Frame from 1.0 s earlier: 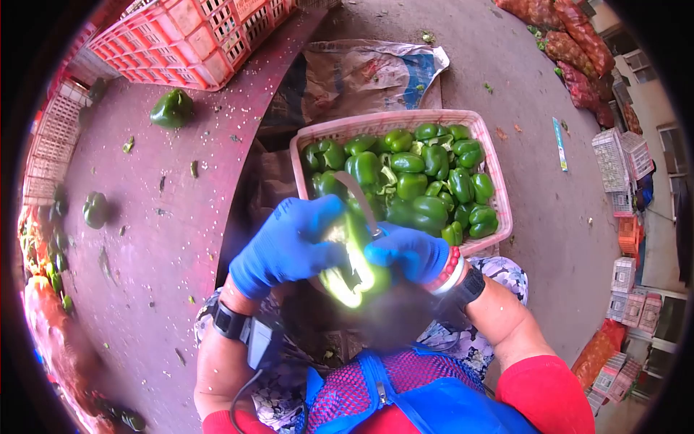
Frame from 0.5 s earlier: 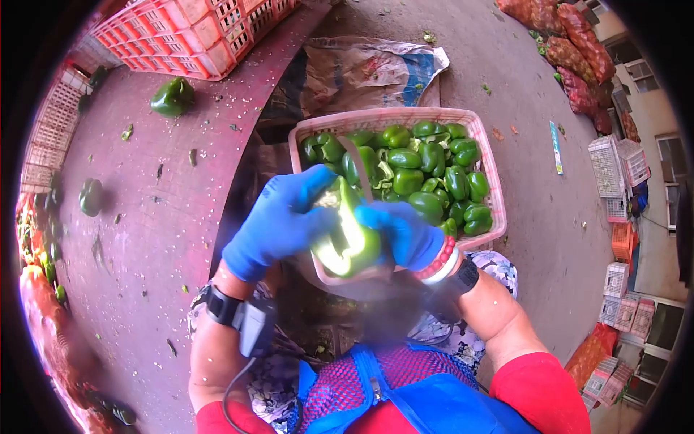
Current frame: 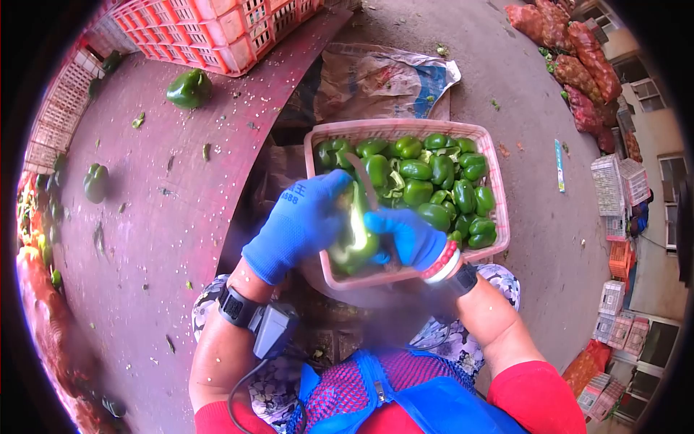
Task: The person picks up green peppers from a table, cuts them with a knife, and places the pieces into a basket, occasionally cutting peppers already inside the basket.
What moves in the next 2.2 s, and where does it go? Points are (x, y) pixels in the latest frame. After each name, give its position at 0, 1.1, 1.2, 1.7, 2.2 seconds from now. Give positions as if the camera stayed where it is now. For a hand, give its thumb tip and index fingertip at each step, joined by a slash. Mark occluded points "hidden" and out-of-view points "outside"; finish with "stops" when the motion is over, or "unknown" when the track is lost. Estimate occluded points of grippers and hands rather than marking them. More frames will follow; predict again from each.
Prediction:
small curved knife: (369, 189) (380, 176) (387, 153) (349, 165) (325, 157)
cut green bell pepper: (352, 230) (351, 231) (368, 201) (336, 186) hidden
white seedy pepper core: hidden (273, 144) (247, 138) (232, 156) (226, 153)
left hand: (344, 213)/(344, 189) (286, 141)/(289, 140) (258, 132)/(264, 133) (233, 152)/(247, 145) (222, 150)/(242, 142)
right hand: (369, 214)/(353, 224) (364, 209)/(352, 180) (368, 181)/(367, 157) (337, 189)/(361, 163) (324, 179)/(335, 161)

